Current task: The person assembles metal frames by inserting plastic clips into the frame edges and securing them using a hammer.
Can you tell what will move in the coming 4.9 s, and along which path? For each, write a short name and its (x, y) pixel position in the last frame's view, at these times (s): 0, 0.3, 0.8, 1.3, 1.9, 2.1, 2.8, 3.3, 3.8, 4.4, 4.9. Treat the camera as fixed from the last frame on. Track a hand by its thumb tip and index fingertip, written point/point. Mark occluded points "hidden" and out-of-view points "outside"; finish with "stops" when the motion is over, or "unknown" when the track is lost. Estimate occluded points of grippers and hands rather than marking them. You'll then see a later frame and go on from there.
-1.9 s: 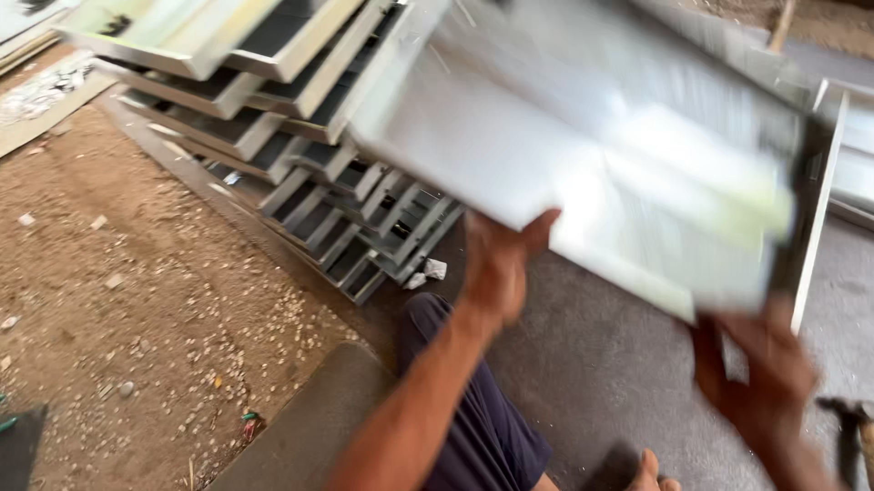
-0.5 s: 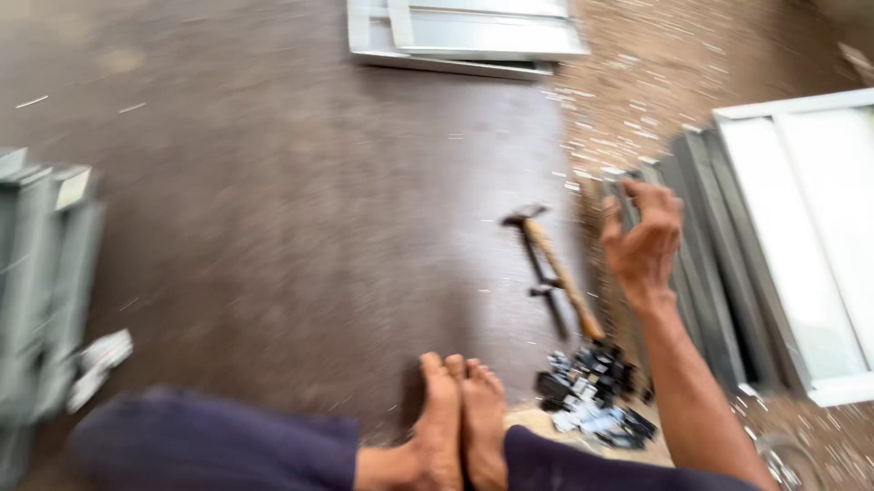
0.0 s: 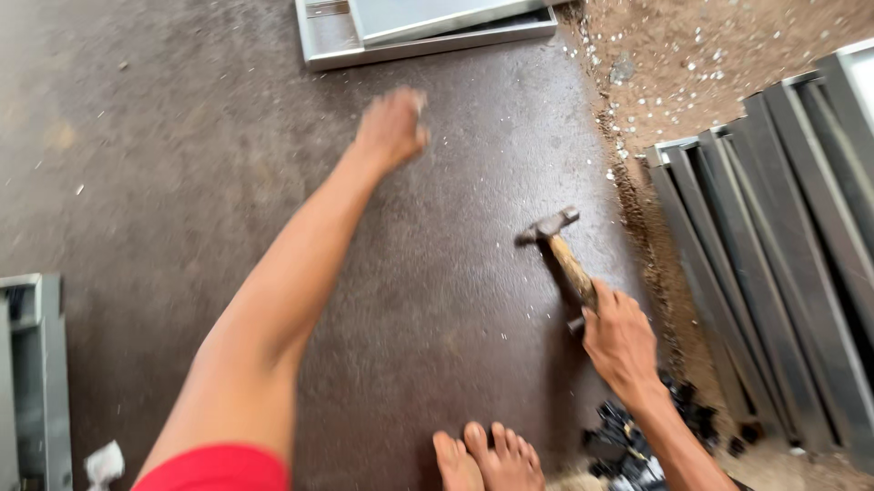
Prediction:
galvanized metal tray with center rib: (444, 14) (444, 14) (433, 16) (301, 28) (277, 355) stops
ball-peen hammer with wooden handle: (574, 273) (567, 285) (579, 292) (572, 314) (582, 378) stops
black latch with brass pin: hidden hidden hidden hidden hidden hidden hidden hidden hidden outside (399, 380)
left hand: (421, 133)/(416, 104) (426, 49)/outside (424, 75)/(400, 9) (394, 75)/(370, 81) (403, 410)/(391, 379) (406, 426)/(393, 415) outside outside outside outside (384, 391)/(388, 365)
right hand: (584, 312)/(597, 282) (582, 342)/(597, 305) (586, 340)/(602, 309) (583, 357)/(598, 327) (694, 462)/(703, 446) outside/(678, 483) outside outside (684, 395)/(687, 388) (681, 397)/(678, 391) (448, 406)/(449, 394)

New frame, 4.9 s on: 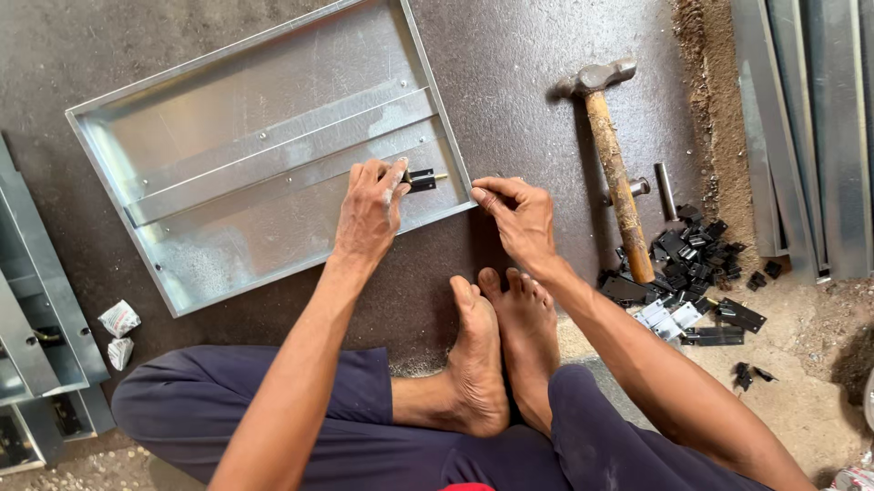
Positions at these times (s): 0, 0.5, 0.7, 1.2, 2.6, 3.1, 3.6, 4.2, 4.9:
ball-peen hammer with wooden handle: (612, 166) (612, 166) (612, 166) (612, 166) (520, 191) (583, 200) (768, 262) (564, 227) (542, 192)
black latch with brass pin: (418, 180) (434, 167) (435, 168) (444, 160) (454, 155) (447, 153) (461, 145) stops
thin steel punch: (665, 191) (665, 191) (665, 191) (665, 191) (665, 191) (665, 191) (670, 182) (460, 125) (465, 140)
left hand: (405, 185)/(407, 158) (432, 183)/(424, 160) (427, 182)/(420, 164) (433, 175)/(427, 160) (445, 161)/(436, 157) (448, 162)/(432, 143) (665, 151)/(679, 153) (462, 130)/(467, 116) (461, 137)/(463, 124)
right hand: (475, 193)/(476, 182) (476, 190)/(474, 179) (477, 156)/(473, 143) (459, 169)/(471, 164) (537, 234)/(544, 250) (583, 250)/(581, 267) (726, 323)/(696, 338) (582, 275)/(583, 301) (580, 248)/(590, 273)

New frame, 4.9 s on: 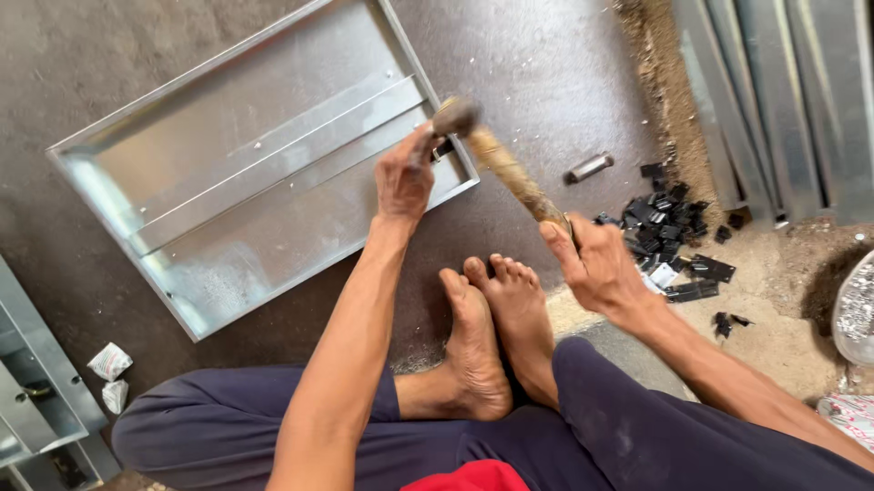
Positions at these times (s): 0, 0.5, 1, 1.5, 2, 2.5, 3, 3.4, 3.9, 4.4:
galvanized metal tray with center rib: (273, 166) (273, 166) (273, 166) (273, 166) (273, 166) (273, 166) (273, 166) (273, 166) (273, 166) (206, 166)
ball-peen hammer with wooden handle: (516, 180) (652, 230) (560, 209) (505, 189) (523, 193) (614, 235) stops
black latch with brass pin: (442, 146) (442, 146) (442, 146) (442, 146) (442, 146) (443, 138) (426, 146) (426, 149) (422, 150) (374, 69)
thin steel punch: (434, 138) (550, 199) (643, 248) stops
thick steel rivet-setting punch: (589, 168) (600, 165) (426, 119) (426, 140) (430, 119) (562, 256) (562, 256) (562, 256) (562, 256) hidden
left hand: (430, 135)/(431, 122) (598, 175)/(580, 164) (420, 127)/(430, 104) (428, 137)/(433, 115) (422, 128)/(429, 108) (443, 147)/(427, 134) (455, 208)/(409, 148) (428, 169)/(414, 144) (409, 187)/(394, 172) (356, 138)/(331, 138)
right hand: (560, 228)/(572, 252) (656, 293)/(645, 318) (585, 257)/(582, 283) (543, 232)/(548, 245) (556, 239)/(559, 246) (671, 169)/(675, 160) (663, 134)/(673, 136) (667, 146)/(671, 143) (670, 161)/(671, 161) (415, 150)/(404, 133)

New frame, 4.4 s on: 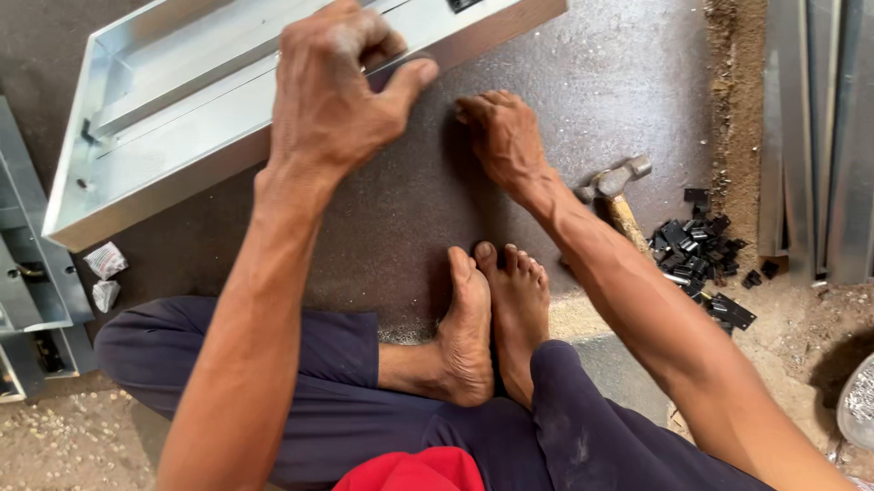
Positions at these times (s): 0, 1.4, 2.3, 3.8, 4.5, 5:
galvanized metal tray with center rib: (259, 75) (305, 97) (287, 83) (287, 83) (202, 119) (302, 112)
ball-peen hammer with wooden handle: (631, 232) (543, 187) (566, 190) (597, 171) (586, 194) (586, 194)
black latch with brass pin: (464, 4) (458, 80) (423, 73) (423, 73) outside (221, 75)
left hand: (423, 78)/(398, 71) (440, 172)/(429, 166) (449, 62)/(434, 57) (438, 130)/(413, 94) (215, 263)/(155, 206) (432, 205)/(405, 182)
right hand: (469, 114)/(462, 93) (546, 229)/(555, 256) (542, 223)/(547, 238) (589, 212)/(607, 195) (436, 156)/(431, 132) (703, 287)/(717, 254)

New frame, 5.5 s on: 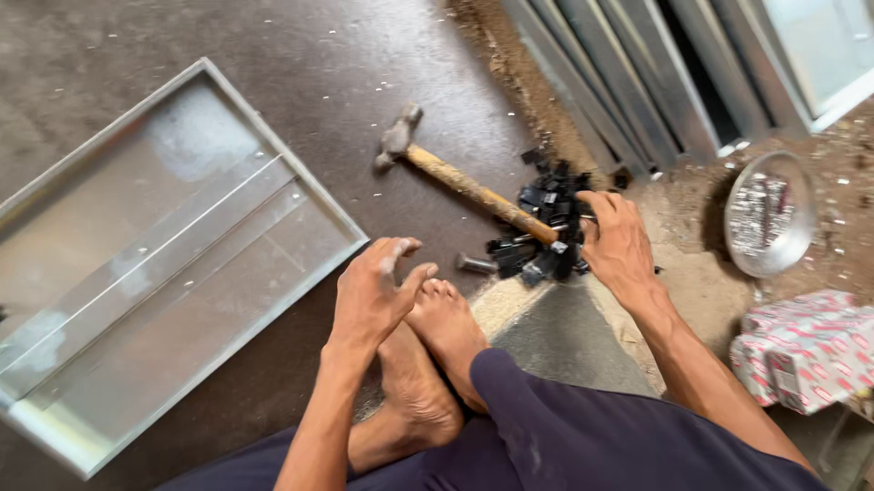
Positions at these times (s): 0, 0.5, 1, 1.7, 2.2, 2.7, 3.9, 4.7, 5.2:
galvanized metal tray with center rib: (143, 270) (143, 270) (143, 270) (128, 286) (117, 272) (131, 254) stops
ball-peen hammer with wooden handle: (467, 187) (467, 187) (467, 187) (467, 187) (467, 187) (467, 187) (407, 160) (540, 101) (467, 161)
black latch with brass pin: hidden (493, 250) (265, 250) (217, 165) (209, 146) (218, 129) (230, 145) (215, 119) (215, 119)
left hand: (427, 268)/(411, 243) (498, 259)/(492, 231) (279, 271)/(261, 253) (219, 177)/(217, 170) (242, 168)/(220, 152) (251, 154)/(229, 141) (260, 158)/(241, 166) (517, 236)/(523, 219) (235, 99)/(227, 83)
right hand: (593, 228)/(586, 204) (553, 202)/(553, 195) (545, 125)/(550, 129) (334, 120)/(318, 114) (263, 137)/(269, 125) (268, 140)/(283, 136) (368, 196)/(394, 202) (533, 149)/(536, 180) (464, 212)/(475, 237)

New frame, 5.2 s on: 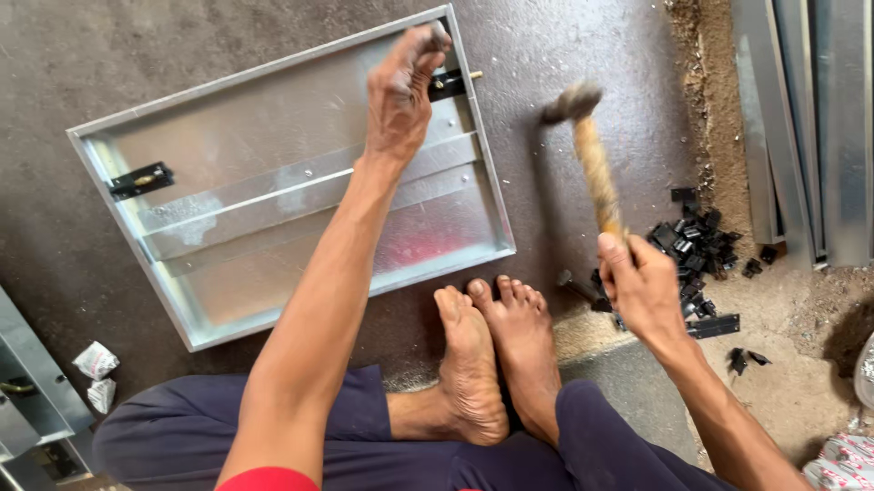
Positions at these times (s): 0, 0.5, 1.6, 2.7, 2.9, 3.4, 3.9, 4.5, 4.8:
ball-peen hammer with wooden handle: (597, 177) (754, 112) (623, 155) (576, 195) (679, 108) (797, 182) (620, 231) (616, 262) (616, 262)
black latch with brass pin: (447, 85) (447, 85) (447, 85) (447, 85) (447, 85) (447, 85) (443, 73) (433, 82) (428, 90)
thin steel punch: (438, 41) (454, 59) (674, 130) stops
thick steel rivet-setting punch: (576, 288) (576, 288) (556, 271) (454, 65) (457, 71) (456, 64) (553, 119) (667, 185) (667, 185)
left hand: (442, 52)/(444, 33) (449, 76)/(451, 54) (545, 227)/(552, 216) (446, 68)/(458, 40) (443, 70)/(456, 46) (442, 66)/(450, 36) (455, 101)/(441, 68) (399, 156)/(396, 141) (385, 293)/(372, 280)
right hand: (611, 241)/(606, 268) (624, 193)/(602, 200) (639, 209)/(638, 236) (592, 241)/(600, 277) (646, 219)/(617, 228) (675, 205)/(638, 202) (640, 275)/(659, 274) (727, 127)/(729, 127) (700, 150)/(699, 154)

